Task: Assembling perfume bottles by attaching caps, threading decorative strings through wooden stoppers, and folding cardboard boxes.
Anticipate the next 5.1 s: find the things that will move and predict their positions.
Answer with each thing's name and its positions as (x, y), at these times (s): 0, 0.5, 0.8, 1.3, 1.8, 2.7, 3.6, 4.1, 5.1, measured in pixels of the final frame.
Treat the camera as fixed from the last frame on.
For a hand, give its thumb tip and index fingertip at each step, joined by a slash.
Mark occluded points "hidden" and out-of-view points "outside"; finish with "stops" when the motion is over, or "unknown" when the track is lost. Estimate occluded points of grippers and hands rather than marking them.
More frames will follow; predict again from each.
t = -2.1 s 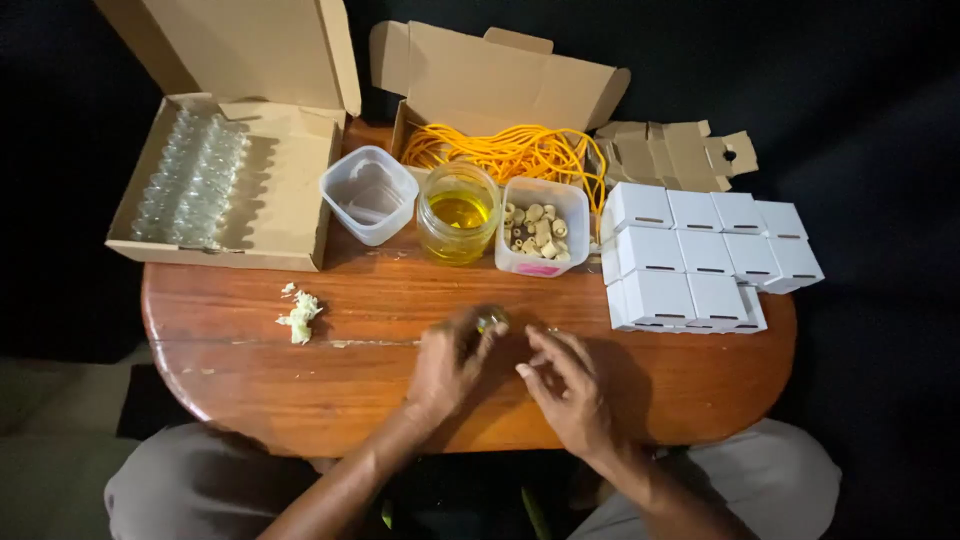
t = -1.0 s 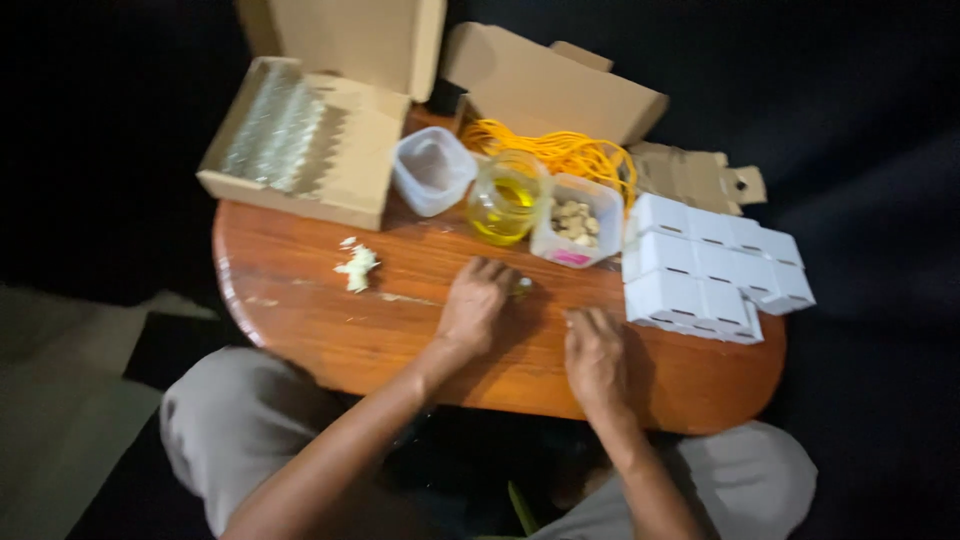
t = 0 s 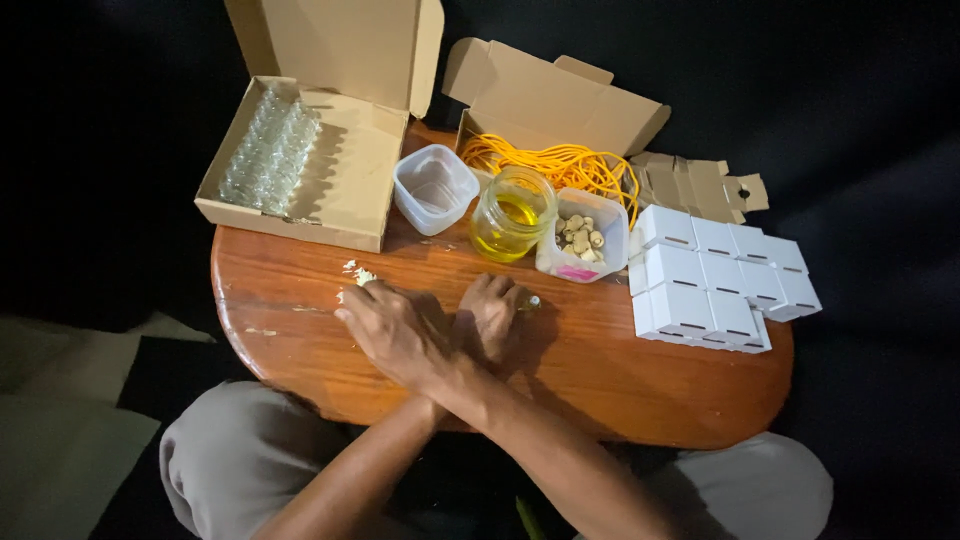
wooden bottle cap: hidden hidden hidden (580, 238) (566, 303) (574, 366) hidden hidden hidden
orange string: hidden hidden hidden hidden hidden (533, 157) (610, 107) (679, 314) (643, 296)
left hand: (532, 309)/(515, 304) (515, 323)/(513, 286) (515, 305)/(510, 272) (517, 323)/(514, 265) (561, 336)/(553, 297) (577, 367)/(594, 353) (579, 357)/(574, 366) (562, 360)/(565, 366) (601, 310)/(606, 297)
right hand: (348, 313)/(339, 311) (630, 246)/(618, 222) (612, 232)/(599, 228) (588, 243)/(583, 238) (571, 294)/(557, 287) (532, 174)/(524, 144) (605, 110)/(606, 94) (703, 288)/(698, 287) (610, 322)/(608, 314)

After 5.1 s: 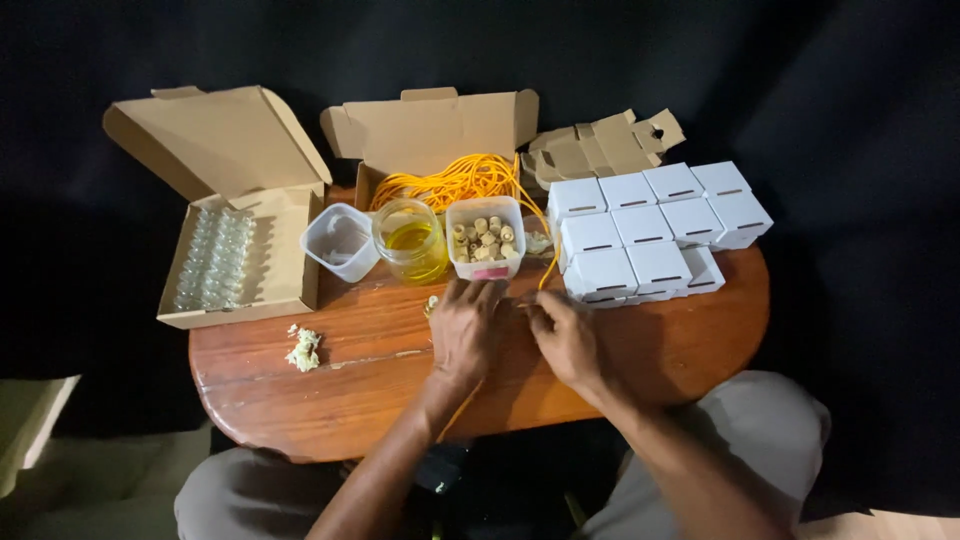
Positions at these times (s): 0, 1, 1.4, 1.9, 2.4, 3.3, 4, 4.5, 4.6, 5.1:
small glass bottle of yellow perfume: (432, 306) (453, 325) (452, 370) (415, 350) (453, 363) (449, 369) (483, 404) (402, 336) (410, 352) (472, 384)
left hand: (508, 301)/(505, 288) (461, 331)/(461, 330) (458, 381)/(460, 370) (417, 356)/(409, 339) (455, 367)/(460, 377) (455, 389)/(460, 396) (474, 398)/(476, 403) (413, 340)/(409, 335) (413, 356)/(412, 351) (467, 390)/(468, 384)
right hand: (527, 308)/(519, 302) (523, 332)/(509, 310) (515, 316)/(507, 307) stops

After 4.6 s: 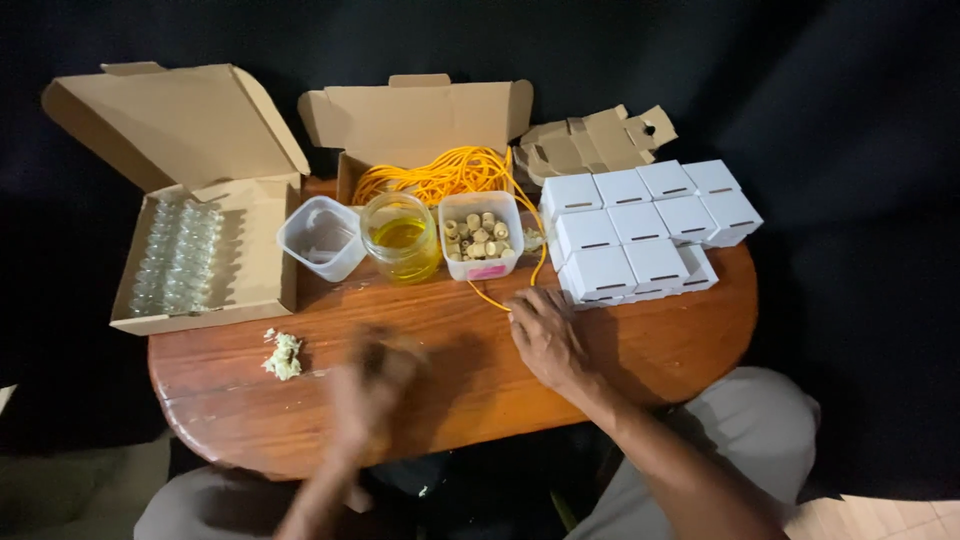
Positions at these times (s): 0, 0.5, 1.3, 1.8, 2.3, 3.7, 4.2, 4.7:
small glass bottle of yellow perfume: (402, 357) (468, 390) (378, 333) (464, 391) (436, 367) (472, 396) (378, 335) (473, 414)
left hand: (407, 362)/(405, 355) (464, 397)/(465, 390) (420, 352)/(415, 345) (449, 387)/(458, 388) (436, 368)/(437, 368) (469, 400)/(464, 396) (391, 345)/(384, 333) (466, 401)/(466, 409)

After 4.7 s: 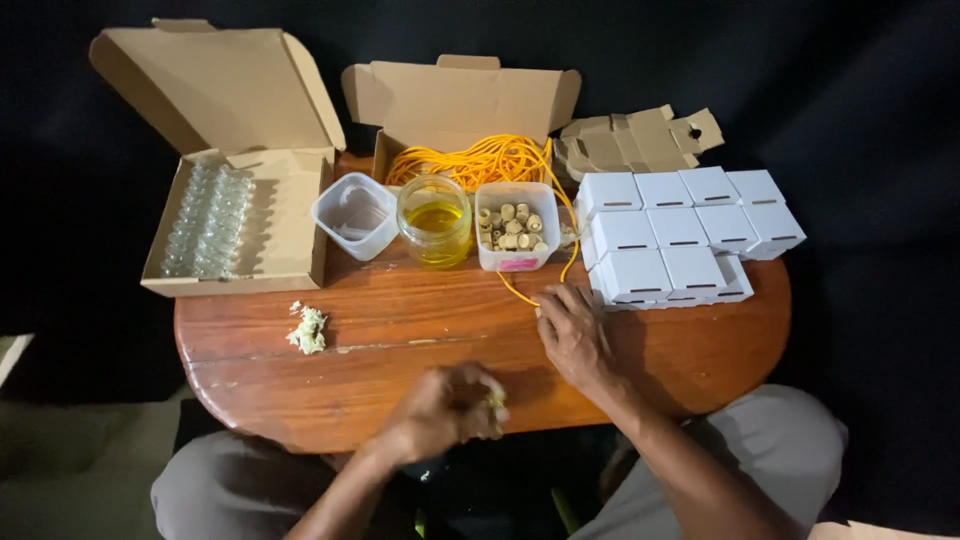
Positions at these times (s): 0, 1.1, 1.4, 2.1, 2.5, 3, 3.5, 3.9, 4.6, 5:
small glass bottle of yellow perfume: (497, 405) (492, 397) (450, 351) (406, 326) (440, 326) (453, 304) (477, 340) (443, 319) (502, 393) (506, 408)
left hand: (491, 392)/(489, 400) (471, 405)/(488, 392) (449, 361)/(440, 347) (432, 328)/(422, 313) (456, 326)/(439, 301) (467, 312)/(455, 297) (473, 328)/(469, 308) (443, 328)/(430, 320) (497, 395)/(506, 370) (506, 408)/(510, 386)

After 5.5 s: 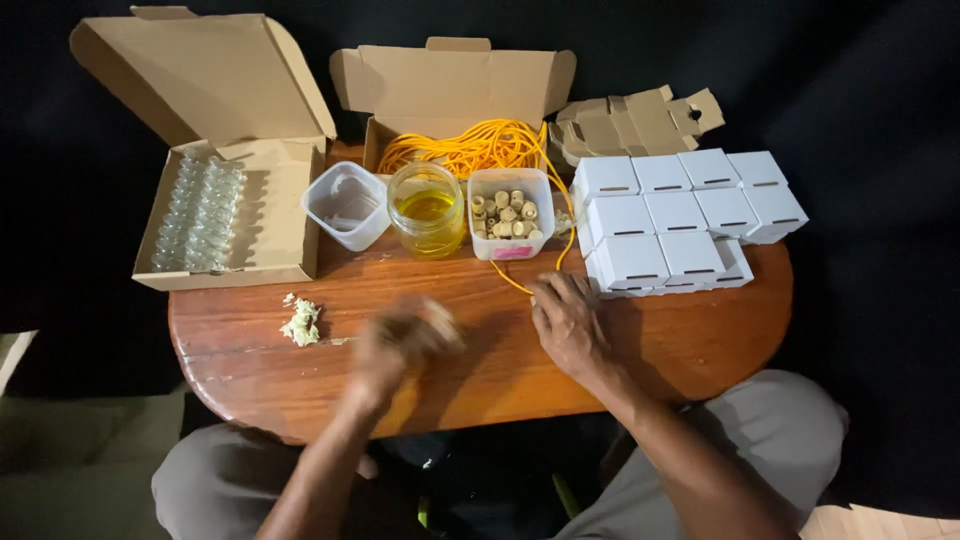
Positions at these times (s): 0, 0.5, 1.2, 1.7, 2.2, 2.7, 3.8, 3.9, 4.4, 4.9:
small glass bottle of yellow perfume: (442, 324) (421, 323) (396, 309) (433, 327) (492, 381) (428, 320) (471, 361) (411, 312) (444, 337) (495, 417)
left hand: (455, 337)/(448, 325) (427, 310)/(416, 291) (416, 312)/(416, 309) (433, 329)/(424, 317) (487, 376)/(488, 360) (430, 324)/(431, 320) (466, 366)/(470, 354) (433, 325)/(432, 324) (446, 344)/(444, 335) (491, 412)/(494, 402)

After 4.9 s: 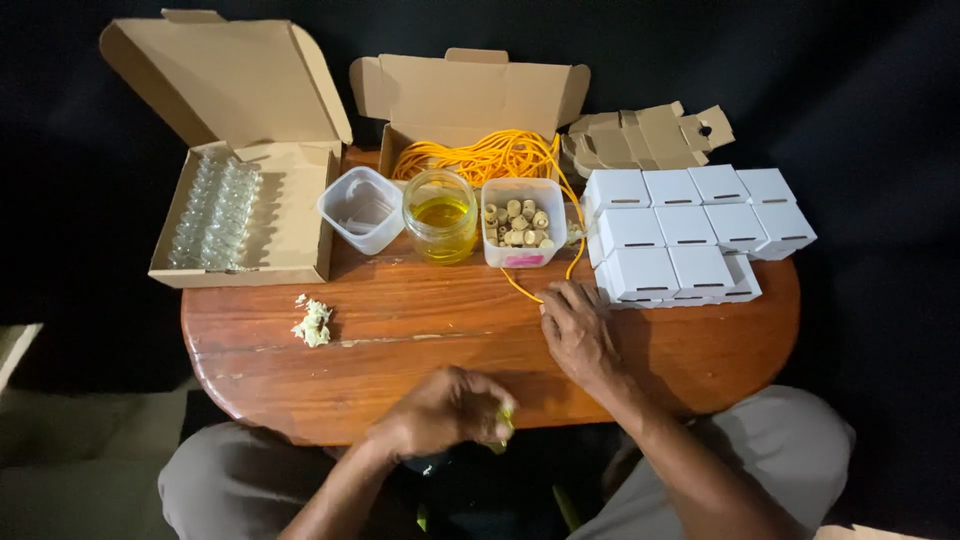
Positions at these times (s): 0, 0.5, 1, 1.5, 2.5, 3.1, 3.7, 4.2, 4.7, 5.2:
small glass bottle of yellow perfume: (502, 424) (446, 336) (408, 318) (466, 357) (464, 325) (449, 300) stops
orange string: (570, 270) (569, 270) (570, 273) (572, 271) (571, 271) (578, 269) (584, 298) (586, 301) (586, 301) (578, 283)
wooden bottle cap: hidden hidden hidden hidden hidden hidden hidden hidden (522, 268) (507, 346)
left hand: (498, 419)/(502, 409) (456, 342)/(453, 340) (428, 317)/(423, 302) (456, 362)/(464, 357) (473, 335)/(467, 325) (452, 303)/(442, 279) (521, 229)/(518, 227) (535, 227)/(521, 216) (524, 276)/(525, 261) (512, 352)/(510, 337)
right hand: (551, 310)/(537, 295) (547, 309)/(533, 297) (547, 307)/(533, 297) (551, 309)/(536, 294) (547, 310)/(536, 300) (566, 313)/(553, 292) (541, 332)/(526, 312) (527, 332)/(533, 326) (545, 326)/(545, 318) (556, 324)/(549, 315)

